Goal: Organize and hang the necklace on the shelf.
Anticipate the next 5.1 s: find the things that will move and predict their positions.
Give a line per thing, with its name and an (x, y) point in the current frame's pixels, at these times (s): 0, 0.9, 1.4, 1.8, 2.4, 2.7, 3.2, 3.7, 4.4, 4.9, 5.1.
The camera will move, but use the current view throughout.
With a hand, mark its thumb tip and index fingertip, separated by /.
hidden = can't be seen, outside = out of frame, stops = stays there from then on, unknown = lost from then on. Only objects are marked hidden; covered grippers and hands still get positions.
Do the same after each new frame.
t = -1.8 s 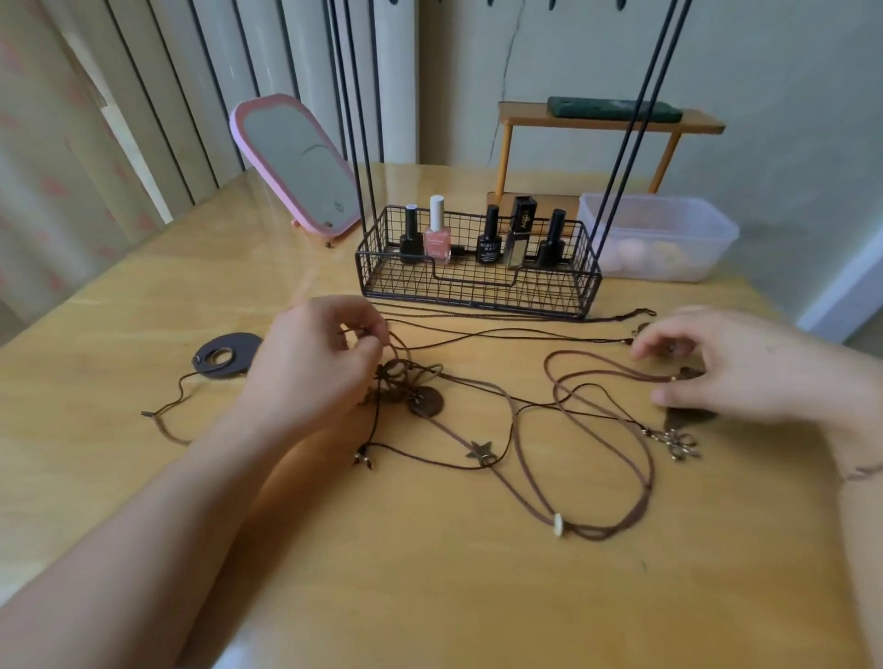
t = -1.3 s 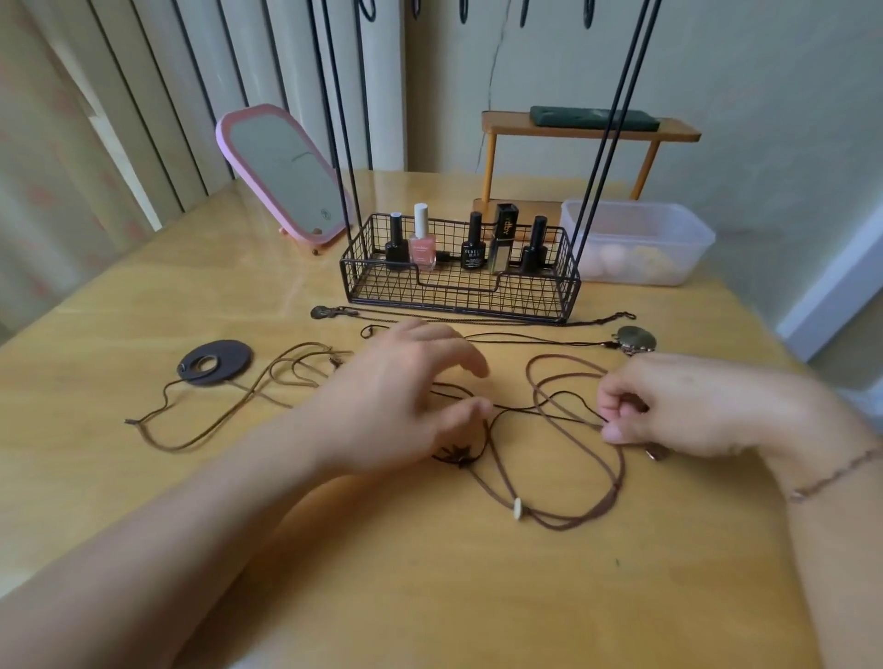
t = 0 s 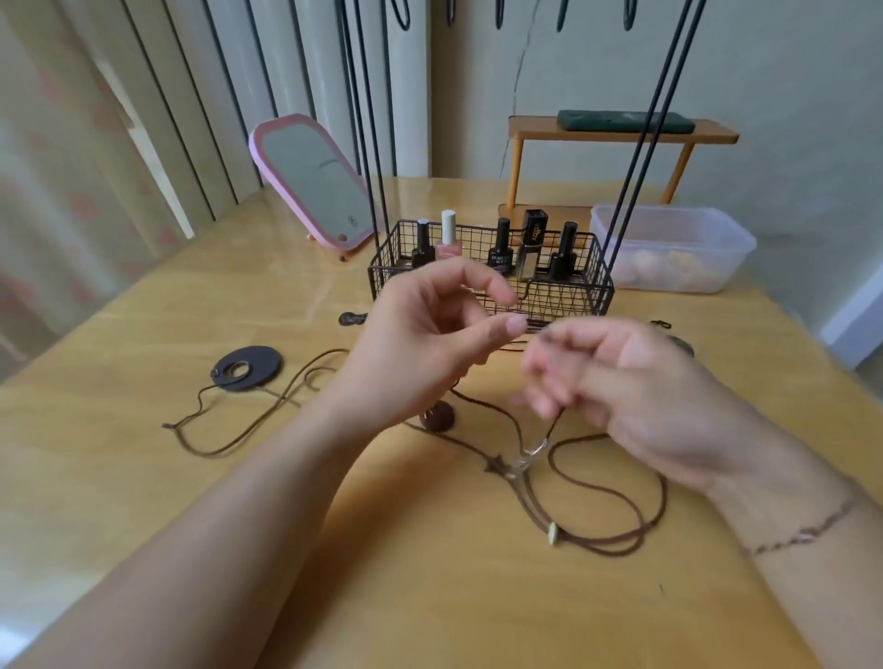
black cord necklace with silver flower pendant: (531, 444) (480, 397) (490, 394) (576, 335) (562, 416) (550, 416) (503, 409) (534, 412) (524, 342) (505, 318) (515, 316)
brown cord necklace with leaf pendant and star: (593, 490) (593, 490) (593, 490) (593, 490) (593, 490) (593, 490) (557, 481) (566, 475) (553, 461) (527, 429) (515, 429)
tangled cord necklaces with round pendants: (435, 411) (432, 411) (433, 412) (432, 410) (422, 411) (419, 407) (415, 395) (425, 398) (433, 386) (423, 380) (409, 371)
left hand: (523, 326)/(508, 310) (453, 411)/(474, 378) (450, 408)/(463, 393) (446, 404)/(459, 391) (446, 381)/(454, 378) (443, 353)/(448, 353) (431, 313)/(432, 306) (462, 372)/(459, 359) (452, 309)/(439, 310) (383, 250)/(378, 247) (352, 235)/(352, 230)
right hand: (533, 362)/(515, 378) (487, 385)/(480, 357) (493, 365)/(509, 404) unknown

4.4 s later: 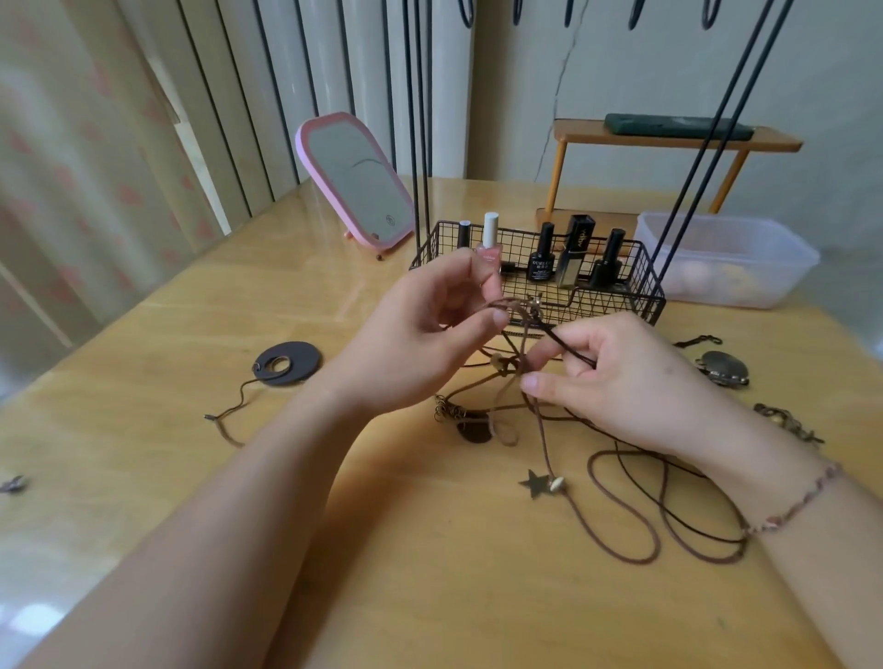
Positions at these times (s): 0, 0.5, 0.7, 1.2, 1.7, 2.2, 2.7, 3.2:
black cord necklace with silver flower pendant: (573, 352) (556, 327) (566, 324) (622, 330) (618, 296) (569, 299) (576, 316) (687, 335)
brown cord necklace with leaf pendant and star: (621, 483) (604, 448) (594, 449) (611, 456) (636, 455) stops
tangled cord necklaces with round pendants: (483, 393) (474, 386) (459, 376) (450, 378) (449, 382) (461, 405) (470, 423) (459, 415)
left hand: (502, 315)/(489, 315) (434, 252)/(430, 248) (404, 235)/(405, 230) (355, 236)/(363, 221) (384, 236)/(389, 237) (462, 360)/(504, 294) (555, 389)/(553, 383) (530, 368)/(527, 372)
right hand: (514, 377)/(527, 375) (568, 371)/(563, 383) (587, 353)/(576, 367) (671, 380)/(662, 395) (627, 244)/(588, 258) (583, 230)/(561, 241) (625, 258)/(578, 285) (770, 332)/(749, 321)

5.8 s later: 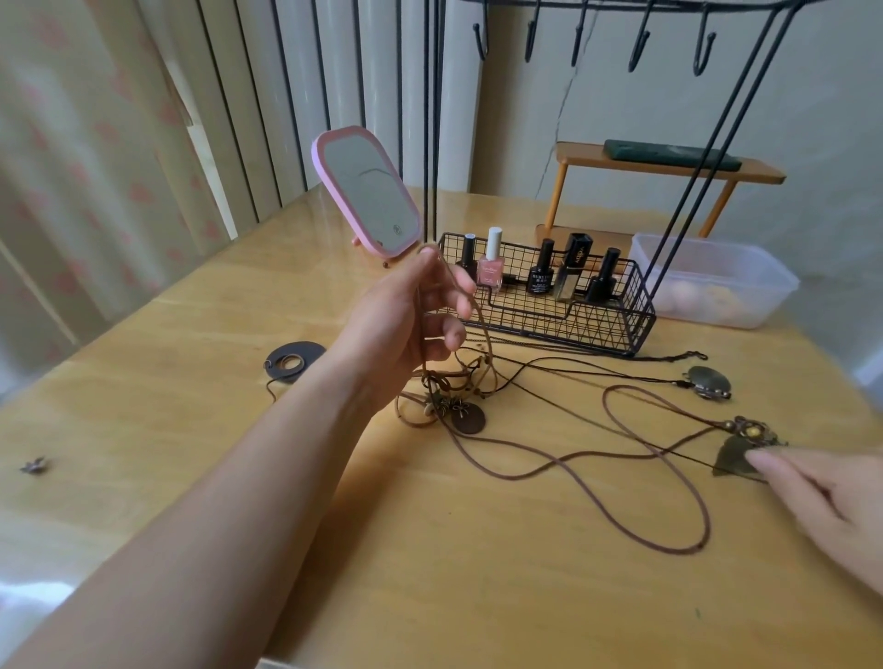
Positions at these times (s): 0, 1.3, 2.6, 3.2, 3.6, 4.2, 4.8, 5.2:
black cord necklace with silver flower pendant: (607, 428) (627, 466) (627, 470) (583, 532) (585, 518) stops
brown cord necklace with leaf pendant and star: (614, 455) (614, 455) (614, 455) (661, 446) (663, 445) (809, 245) (638, 416) (593, 423)
tangled cord necklaces with round pendants: (448, 393) (472, 422) (457, 407) (451, 424) (477, 437) (482, 423) (473, 397) (483, 412)
left hand: (432, 249)/(472, 294) (528, 371)/(529, 377) (507, 318)/(508, 344) (401, 536)/(410, 559) (463, 448)/(472, 460) (631, 362)/(628, 370) (534, 331)/(525, 342) (546, 354)/(543, 322)
right hand: (706, 421)/(684, 431) (701, 453)/(809, 267) (746, 562)/(730, 536) (746, 467)/(717, 434) (774, 413)/(756, 420) outside (718, 360)/(722, 404) (552, 326)/(531, 322)

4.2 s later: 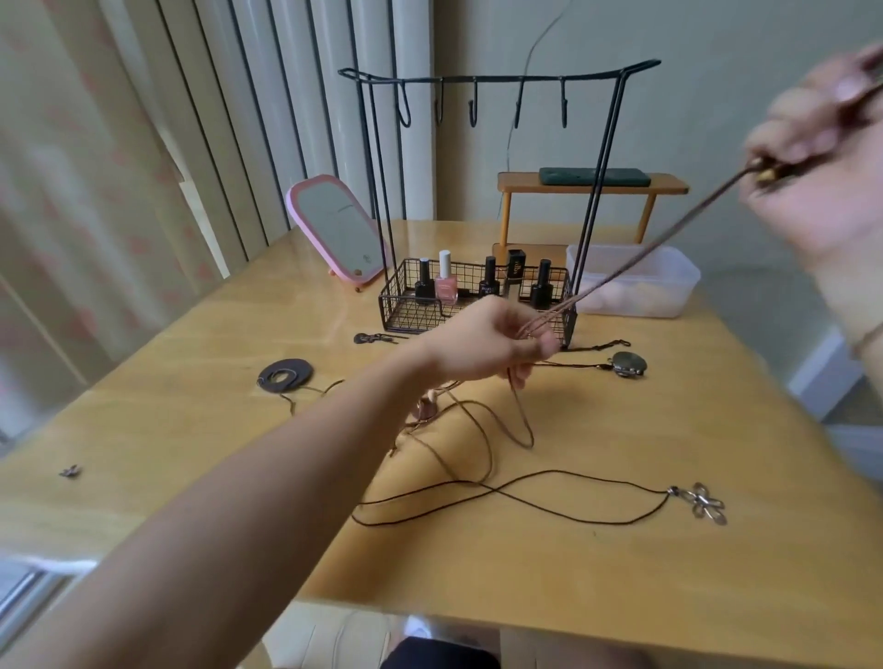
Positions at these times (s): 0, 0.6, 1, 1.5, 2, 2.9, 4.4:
brown cord necklace with leaf pendant and star: (655, 246) (561, 393) (522, 401) (532, 343) (562, 345) (571, 319) (595, 386)
tangled cord necklaces with round pendants: (428, 407) (419, 387) (429, 398) (432, 387) (431, 397) (421, 390) (442, 408)
left hand: (542, 348)/(544, 355) (463, 329)/(462, 340) (479, 348)/(473, 323) (454, 380)/(467, 363) (425, 351)/(450, 352) (426, 336)/(434, 355) (478, 373)/(477, 353)
right hand: (741, 36)/(758, 10) (597, 338)/(619, 375) (464, 322)/(462, 323) (518, 314)/(507, 338) (545, 299)/(549, 335) (605, 290)/(583, 286) (604, 338)/(580, 354)

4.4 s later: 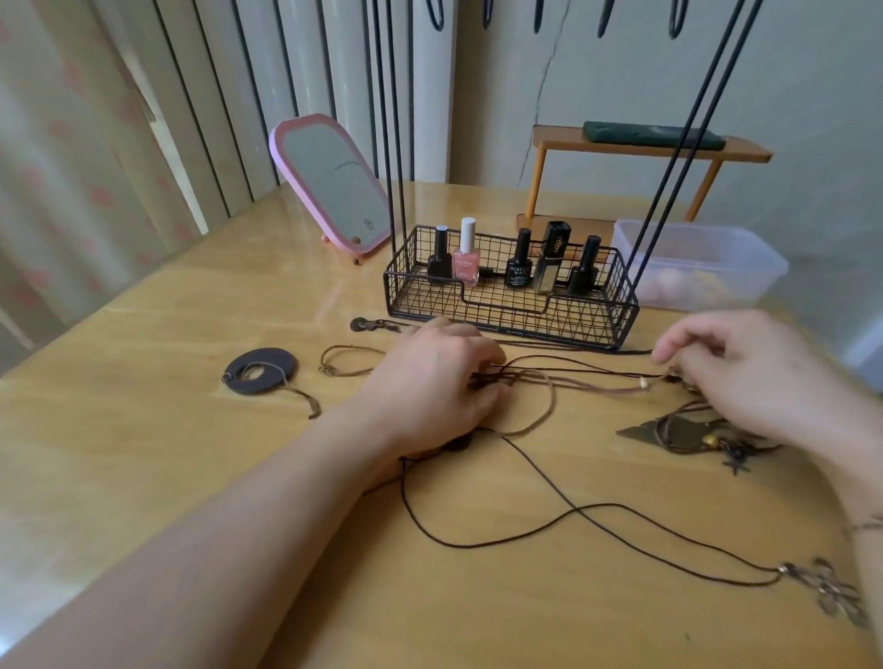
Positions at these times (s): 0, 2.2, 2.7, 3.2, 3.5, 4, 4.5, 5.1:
brown cord necklace with leaf pendant and star: (662, 407) hidden hidden hidden hidden (818, 422) (777, 415) (797, 422)
tangled cord necklaces with round pendants: (462, 428) hidden hidden hidden hidden (454, 394) (446, 397) (474, 423)

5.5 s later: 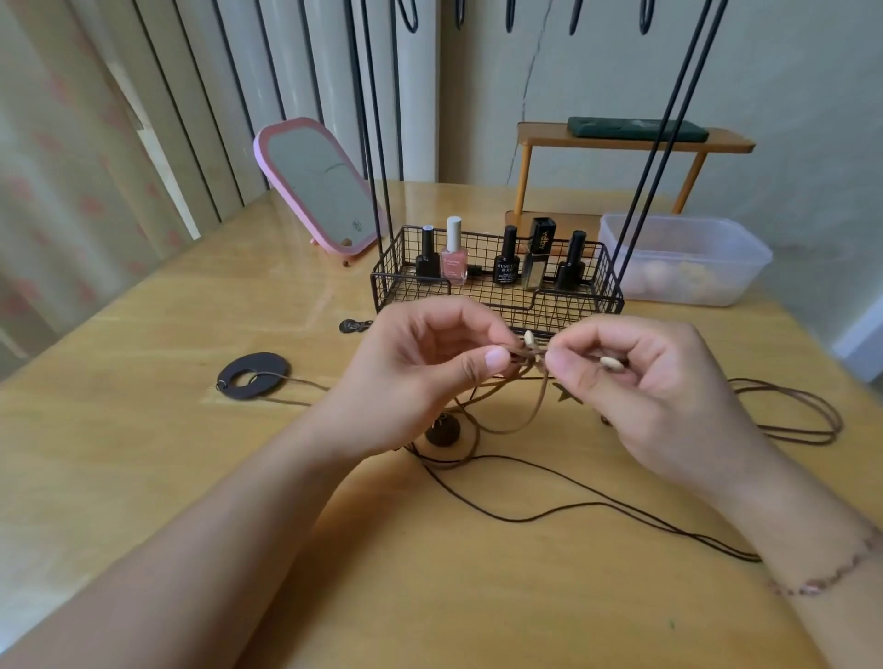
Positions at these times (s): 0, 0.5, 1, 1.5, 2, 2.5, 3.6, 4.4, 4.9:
brown cord necklace with leaf pendant and star: (773, 410) (775, 408) (774, 409) (764, 409) (770, 410) (772, 407) (787, 407) (761, 414) (749, 413)
tangled cord necklaces with round pendants: (453, 414) (454, 407) (469, 417) (464, 421) (473, 430) (459, 421) (450, 408) (449, 406) (446, 401)
left hand: (509, 356)/(512, 348) (494, 345)/(490, 372) (501, 370)/(527, 391) (487, 372)/(505, 407) (519, 383)/(534, 416) (507, 351)/(514, 379) (463, 332)/(477, 346) (497, 326)/(488, 355) (490, 319)/(483, 341)
right hand: (549, 358)/(539, 378) (539, 352)/(531, 381) (552, 353)/(542, 375) (530, 359)/(523, 383) (544, 349)/(530, 372) (565, 337)/(556, 366) (551, 394)/(538, 384) (530, 378)/(536, 417) (524, 388)/(514, 406)

